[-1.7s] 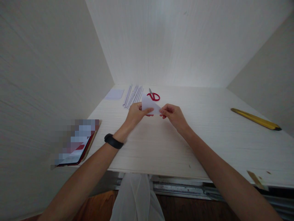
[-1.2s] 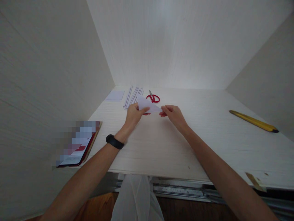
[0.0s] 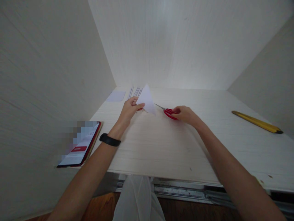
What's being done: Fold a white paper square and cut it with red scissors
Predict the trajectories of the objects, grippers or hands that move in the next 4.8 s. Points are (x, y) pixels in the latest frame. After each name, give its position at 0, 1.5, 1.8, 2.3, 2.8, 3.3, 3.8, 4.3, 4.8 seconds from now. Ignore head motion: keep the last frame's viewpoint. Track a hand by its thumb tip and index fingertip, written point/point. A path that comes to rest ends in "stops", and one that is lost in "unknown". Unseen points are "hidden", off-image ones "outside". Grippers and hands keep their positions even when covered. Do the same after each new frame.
white paper square: (147, 100) (140, 95) (142, 98) (145, 99) stops
red-handled scissors: (167, 112) (167, 117) (167, 120) (163, 120) stops
left hand: (147, 105)/(143, 101) (139, 99)/(138, 95) (142, 101)/(139, 97) (145, 103)/(142, 100) (145, 103)/(143, 100) (145, 104)/(141, 101) (146, 104)/(143, 102) stops
right hand: (173, 116)/(172, 115) (167, 119)/(169, 125) (165, 121)/(170, 127) (162, 121)/(169, 128) (162, 121)/(168, 128) (162, 123)/(168, 128) (161, 126)/(166, 127) (162, 122)/(168, 126) (161, 122)/(167, 127)

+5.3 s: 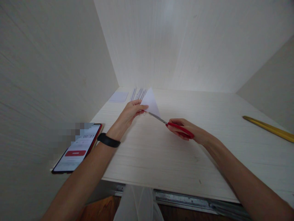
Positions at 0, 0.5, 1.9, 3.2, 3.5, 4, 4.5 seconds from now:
white paper square: (151, 103) (152, 104) (155, 108) (148, 105) (151, 106) stops
red-handled scissors: (170, 125) (169, 125) (168, 126) (193, 112) (199, 113) stops
thin white paper sliver: hidden hidden hidden (159, 105) (162, 105) (166, 105) (165, 110)
left hand: (150, 107)/(148, 105) (151, 108)/(149, 106) (154, 111)/(153, 109) (155, 110)/(153, 101) (159, 111)/(158, 102) (160, 111)/(159, 106) (160, 112)/(158, 103)
right hand: (167, 127)/(173, 132) (165, 127)/(172, 132) (162, 128)/(169, 132) (188, 110)/(189, 107) (159, 112)/(161, 114) stops

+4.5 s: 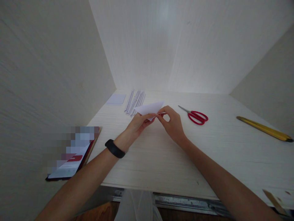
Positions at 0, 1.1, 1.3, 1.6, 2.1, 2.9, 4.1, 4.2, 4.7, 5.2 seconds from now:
white paper square: (150, 109) (148, 110) (148, 109) (151, 110) (154, 112) (160, 118) (154, 122) (155, 122) (160, 113) (156, 114)
thin white paper sliver: (162, 113) (174, 111) hidden hidden hidden hidden hidden hidden hidden hidden
left hand: (156, 115)/(155, 106) (154, 115)/(152, 109) (155, 116)/(152, 110) (156, 117)/(154, 110) (157, 120)/(154, 113) (157, 112)/(158, 112) (157, 115)/(154, 114) (156, 114)/(154, 113) (158, 118)/(158, 111) (159, 118)/(159, 112)
right hand: (156, 114)/(158, 117) (175, 118)/(173, 119) (173, 118)/(172, 120) (171, 111)/(167, 111) (164, 114)/(165, 117) (164, 114)/(163, 116) (160, 117)/(158, 119) (159, 118)/(159, 120) (166, 113)/(164, 111) (172, 105)/(161, 106)

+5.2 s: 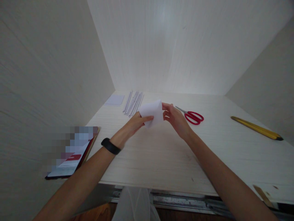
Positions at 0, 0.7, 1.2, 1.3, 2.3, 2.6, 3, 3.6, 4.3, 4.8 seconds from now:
white paper square: (153, 114) (156, 115) (155, 112) (155, 112) (156, 115) (156, 116) (152, 118) (153, 114) (155, 118) (158, 115)
left hand: (155, 118)/(156, 112) (157, 114)/(160, 112) (159, 122)/(161, 111) (160, 127)/(160, 111) (156, 116)/(157, 118) (154, 110)/(156, 114) (155, 114)/(155, 114) (152, 115)/(155, 110) (154, 124)/(152, 109) (157, 120)/(158, 116)
right hand: (167, 106)/(158, 106) (162, 111)/(165, 114) (164, 106)/(160, 114) (165, 105)/(159, 113) (160, 114)/(159, 111) (160, 114)/(159, 113) (159, 115)/(154, 113) (164, 115)/(155, 109) (160, 116)/(156, 114) (158, 117)/(161, 118)

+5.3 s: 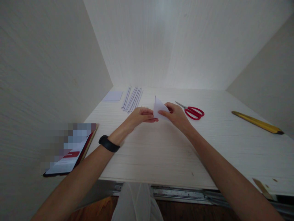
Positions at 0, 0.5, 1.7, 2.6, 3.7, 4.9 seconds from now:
white paper square: (159, 109) (159, 109) (161, 113) (164, 117) (166, 122) (158, 111)
left hand: (157, 117)/(157, 116) (158, 119)/(158, 115) (157, 119)/(157, 116) (159, 122)/(160, 119) (161, 126)/(163, 122) (154, 116)/(153, 112)
right hand: (159, 111)/(164, 113) (158, 112)/(164, 113) (159, 111)/(160, 113) (161, 108)/(163, 108) (166, 104)/(169, 107) (161, 109)/(162, 112)

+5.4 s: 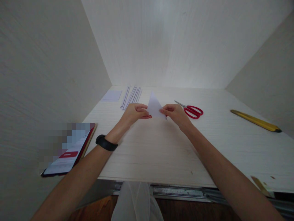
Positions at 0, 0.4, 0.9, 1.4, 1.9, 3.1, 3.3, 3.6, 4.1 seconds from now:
white paper square: (155, 107) (153, 104) (155, 110) (156, 112) (156, 109) (154, 114) stops
left hand: (151, 113)/(151, 109) (150, 110)/(149, 107) (145, 106)/(150, 104) (149, 104)/(150, 101) (152, 106)/(151, 107) stops
right hand: (159, 110)/(161, 113) (160, 109)/(161, 112) (161, 104)/(159, 111) (163, 104)/(166, 99) (164, 103)/(168, 97) (162, 105)/(161, 105) (162, 105)/(162, 105) stops

